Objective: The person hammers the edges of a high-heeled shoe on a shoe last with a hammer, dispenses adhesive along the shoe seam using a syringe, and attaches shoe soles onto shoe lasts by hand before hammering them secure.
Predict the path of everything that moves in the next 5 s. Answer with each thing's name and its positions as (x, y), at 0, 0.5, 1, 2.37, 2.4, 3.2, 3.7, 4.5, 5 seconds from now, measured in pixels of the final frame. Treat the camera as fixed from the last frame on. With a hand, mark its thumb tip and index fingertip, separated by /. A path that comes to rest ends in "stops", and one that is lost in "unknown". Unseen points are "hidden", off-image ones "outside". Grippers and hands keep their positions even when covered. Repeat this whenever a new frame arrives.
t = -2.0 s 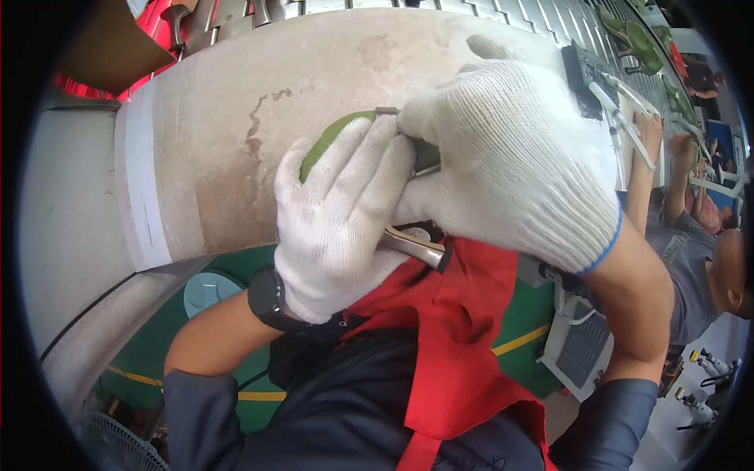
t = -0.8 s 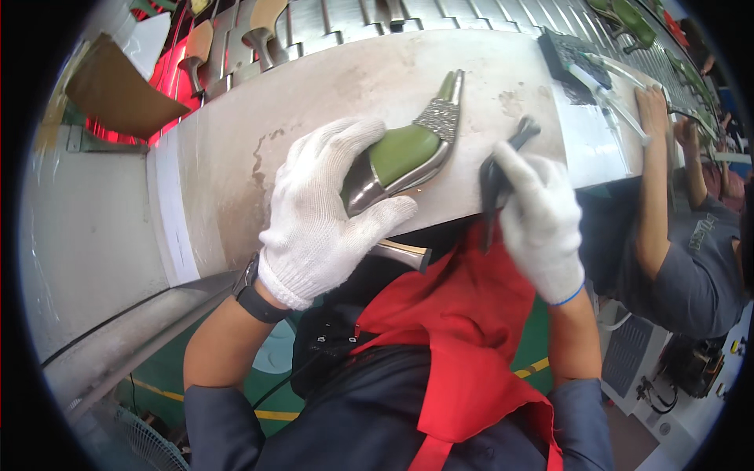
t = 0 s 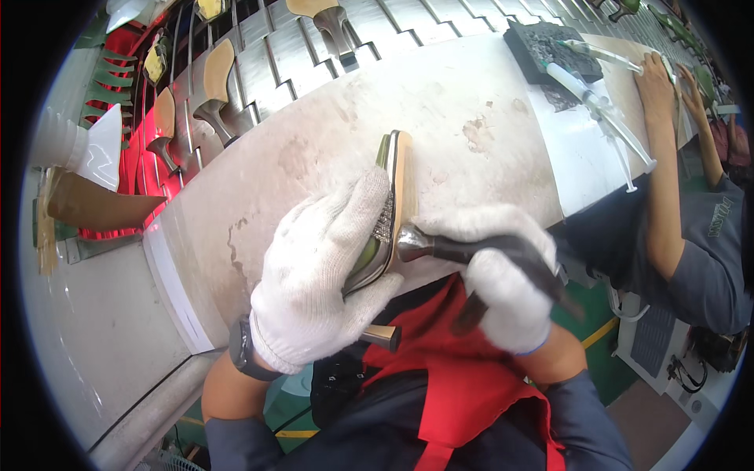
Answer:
high-heeled shoe on green last: (377, 235) (378, 225) (366, 241) (334, 257) (330, 259) (336, 263) (334, 266) (362, 269) (402, 254)
cobbler's hammer: (495, 253) (484, 202) (480, 247) (404, 367) (396, 369) (367, 401) (385, 392) (466, 344) (525, 203)
left hand: (371, 277)/(374, 177) (383, 284)/(370, 185) (366, 276)/(348, 176) (318, 278)/(312, 214) (306, 275)/(306, 221) (310, 276)/(317, 220) (308, 271)/(317, 228) (374, 311)/(337, 197) (399, 292)/(359, 175)
right hand: (478, 264)/(451, 226) (424, 222)/(416, 189) (424, 264)/(402, 218) (360, 343)/(352, 330) (361, 341)/(352, 330) (349, 360)/(324, 354) (354, 362)/(344, 355) (422, 340)/(408, 313) (458, 210)/(442, 191)

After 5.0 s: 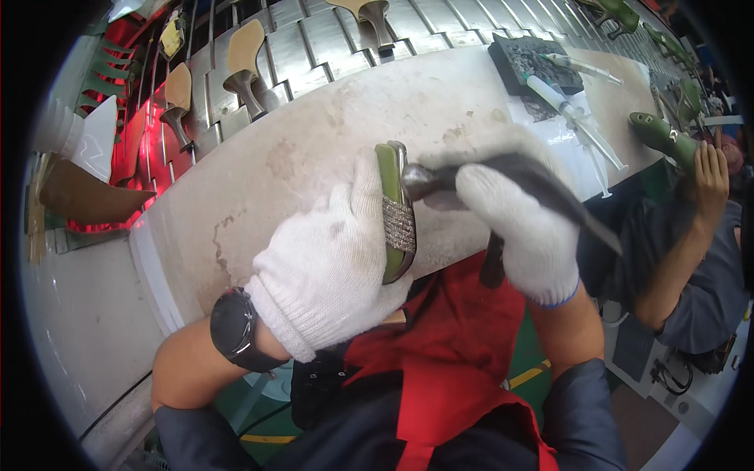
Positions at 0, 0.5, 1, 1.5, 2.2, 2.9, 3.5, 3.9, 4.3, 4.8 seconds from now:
high-heeled shoe on green last: (397, 230) (308, 229) (414, 341) (287, 352) (287, 269) (287, 268) (293, 270) (290, 260) (287, 264) (282, 267)
cobbler's hammer: (516, 177) (480, 202) outside outside (447, 386) (407, 433) (441, 410) (407, 403) (415, 337) (341, 229)
left hand: (391, 269)/(361, 153) (388, 292)/(274, 56) (459, 337)/(468, 261) (394, 409)/(383, 426) (361, 324)/(327, 319) (344, 319)/(334, 319) (353, 320)/(328, 323) (343, 317)/(325, 314) (346, 323)/(324, 328) (337, 307)/(321, 332)
right hand: (458, 180)/(443, 165) (435, 194)/(422, 184) outside outside (425, 403)/(427, 345) (368, 414)/(359, 401) (398, 422)/(406, 379) (371, 402)/(363, 375) (371, 355)/(376, 315) (314, 261)/(310, 235)

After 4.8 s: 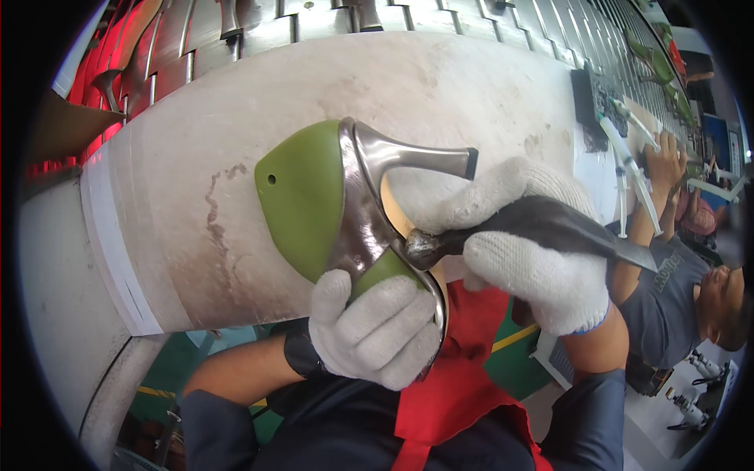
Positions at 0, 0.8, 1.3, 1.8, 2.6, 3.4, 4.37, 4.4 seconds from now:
high-heeled shoe on green last: (359, 235) (363, 222) (360, 220) (348, 217) (363, 244) (379, 236) (365, 251) (364, 251)
cobbler's hammer: (530, 224) (560, 198) (477, 160) (479, 192) (544, 205) (502, 176) stops
large adhesive syringe: (624, 159) (624, 159) (624, 159) (624, 159) hidden (606, 114) (440, 334) (440, 333)
left hand: (419, 292)/(429, 326) (424, 294)/(428, 300) (429, 304)/(435, 312) (398, 295)/(413, 295) (357, 228)/(374, 153) (370, 130)/(379, 104) (361, 144)/(369, 109) (359, 144)/(367, 109)
right hand: (477, 248)/(453, 211) (610, 159)/(551, 145) (510, 102)/(456, 103) (480, 140)/(444, 162) (497, 182)/(462, 168) (626, 152)/(615, 119) (429, 464)/(421, 362) (427, 463)/(420, 361)

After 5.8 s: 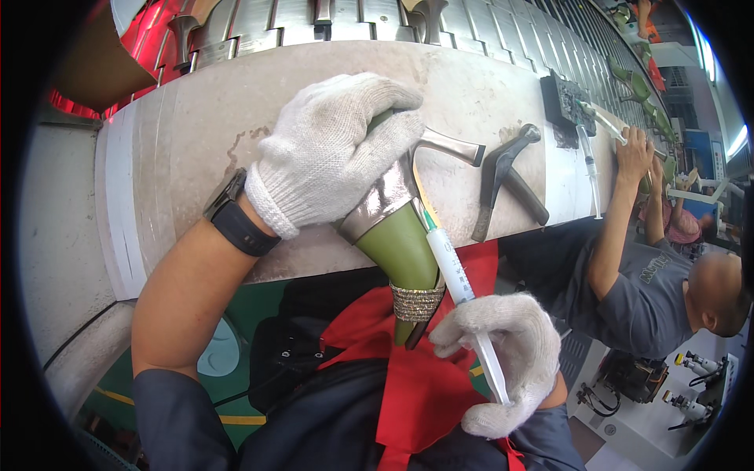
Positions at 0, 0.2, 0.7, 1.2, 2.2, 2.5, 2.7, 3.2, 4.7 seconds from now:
high-heeled shoe on green last: (389, 220) (386, 219) (385, 222) (387, 224) (391, 223) (384, 226) (386, 236) (317, 265) (219, 171)
large adhesive syringe: (462, 294) (460, 295) (466, 309) (605, 256) (598, 146) stops
left hand: (402, 123)/(404, 99) (401, 125)/(403, 101) (396, 125)/(400, 100) (393, 122)/(401, 99) (397, 123)/(404, 101) (390, 124)/(399, 100) (397, 132)/(406, 104) (238, 171)/(279, 182) (135, 234)/(142, 138)
right hand: (453, 424)/(461, 313) (443, 437)/(455, 317) (460, 454)/(476, 320) (623, 251)/(588, 209) (411, 291)/(433, 208) (406, 289)/(433, 213) (446, 299)/(441, 254) (369, 352)/(393, 288) (388, 173)/(408, 94)

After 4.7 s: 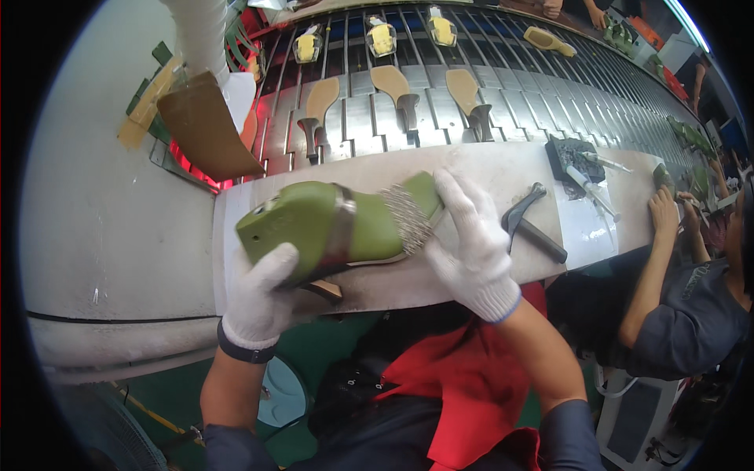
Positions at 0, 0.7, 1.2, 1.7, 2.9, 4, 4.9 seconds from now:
high-heeled shoe on green last: (336, 226) (183, 242) stops
tan sole with heel: (396, 93) (396, 93) (412, 146) (409, 151) (434, 186) (463, 322) (419, 327)
green last with strapped upper: (381, 38) (381, 38) (381, 38) (360, 32) (343, 212) (248, 254) (373, 314)
left hand: (287, 247)/(284, 203) (184, 261)/(145, 246) (371, 78)/(338, 67) (370, 52)/(336, 36) (326, 272)/(298, 223) (236, 212)/(221, 168) (417, 396)/(434, 226)
right hand: (431, 235)/(430, 186) (406, 129)/(403, 105) (453, 138)/(450, 143) (430, 178)/(425, 175) (459, 181)/(443, 203) (460, 347)/(445, 335) (400, 377)/(373, 363)

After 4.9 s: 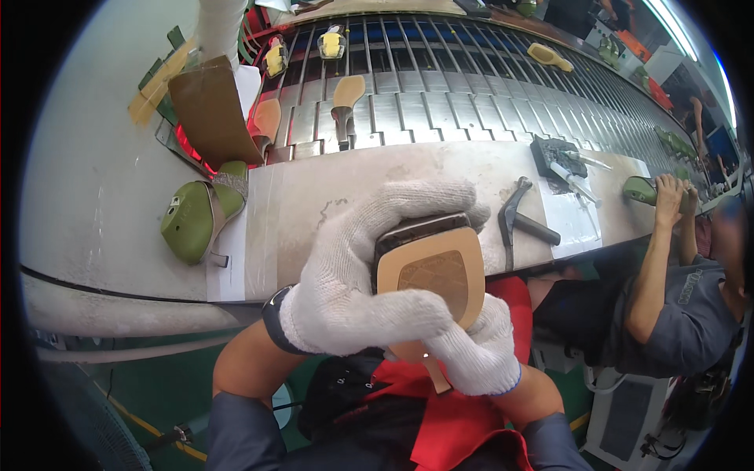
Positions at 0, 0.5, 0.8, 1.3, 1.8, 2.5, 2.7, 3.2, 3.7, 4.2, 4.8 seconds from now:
tan sole with heel: (431, 288) (432, 290) (439, 305) (462, 287) (468, 285) (494, 243) (496, 235) (494, 238) (486, 240) (431, 311) (377, 326)
green last with strapped upper: (418, 230) (418, 233) (413, 238) (418, 251) (418, 235) (438, 241) (440, 245) (436, 249) (436, 214) (387, 261) (401, 261)
left hand: (449, 303)/(452, 188) (460, 343)/(455, 202) (450, 282)/(451, 206) (480, 322)/(479, 202) (348, 188)/(479, 185) (453, 135)/(497, 140) (468, 156)/(498, 139) (465, 180)/(484, 137) (471, 271)/(482, 145) (385, 300)/(414, 219) (348, 264)/(352, 248)
right hand: (420, 322)/(393, 314) (421, 330)/(397, 328) (425, 332)/(399, 327) (445, 323)/(421, 313) (453, 317)/(428, 307) (496, 248)/(460, 237) (496, 244)/(462, 236) (488, 249)/(457, 243) (485, 256)/(457, 244) (436, 332)/(440, 327) (380, 354)/(398, 339)

